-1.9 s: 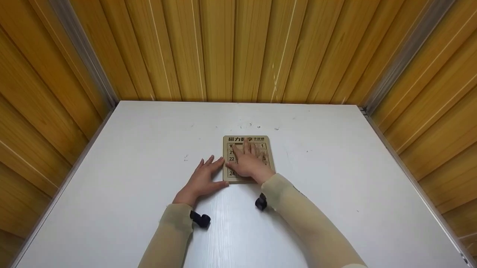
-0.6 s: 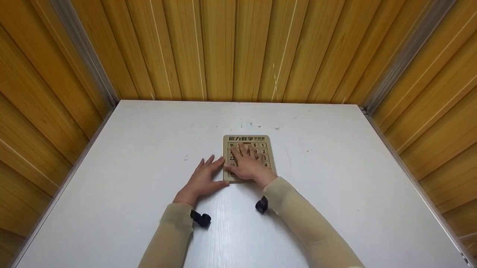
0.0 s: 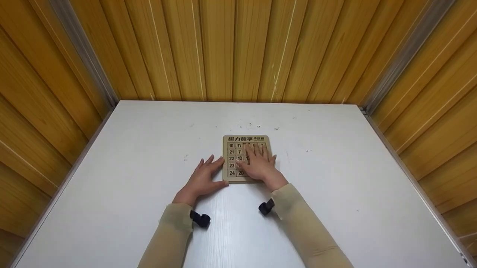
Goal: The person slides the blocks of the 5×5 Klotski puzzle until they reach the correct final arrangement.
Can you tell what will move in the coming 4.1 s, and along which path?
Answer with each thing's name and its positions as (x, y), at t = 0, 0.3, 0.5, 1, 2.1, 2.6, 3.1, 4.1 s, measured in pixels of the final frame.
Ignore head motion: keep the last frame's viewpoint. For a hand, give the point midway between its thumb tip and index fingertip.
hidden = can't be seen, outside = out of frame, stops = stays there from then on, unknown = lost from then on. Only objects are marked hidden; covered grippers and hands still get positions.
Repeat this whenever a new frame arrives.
right hand: (246, 154) (244, 155) (241, 156) (252, 152) (247, 157) (251, 156) (256, 158) (261, 169)

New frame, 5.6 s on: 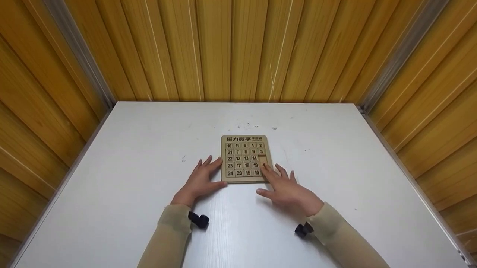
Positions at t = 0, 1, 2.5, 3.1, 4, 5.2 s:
right hand: (263, 180) (261, 174) (261, 183) (252, 190) stops

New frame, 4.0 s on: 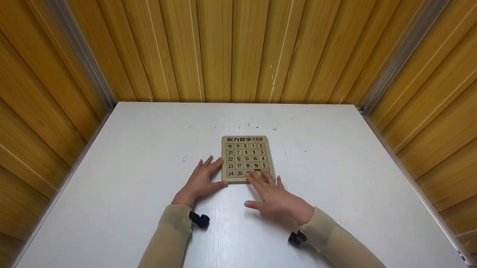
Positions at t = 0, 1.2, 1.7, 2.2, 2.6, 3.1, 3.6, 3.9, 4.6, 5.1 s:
right hand: (250, 191) (251, 190) (234, 192) unknown

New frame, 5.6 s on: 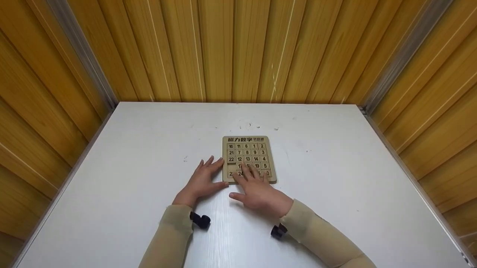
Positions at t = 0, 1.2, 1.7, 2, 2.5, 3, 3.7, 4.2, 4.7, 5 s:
right hand: (235, 185) (233, 175) (236, 168) unknown

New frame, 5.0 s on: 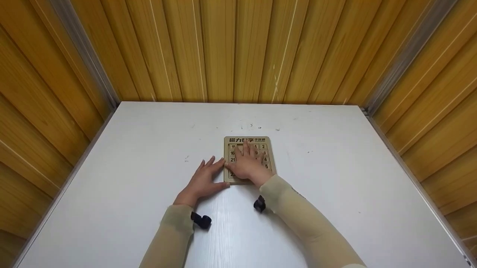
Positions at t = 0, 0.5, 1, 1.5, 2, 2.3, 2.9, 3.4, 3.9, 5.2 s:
right hand: (234, 156) (237, 157) (236, 159) (234, 158) (248, 157) (245, 157) (240, 158) (254, 156) (250, 157) (255, 159)

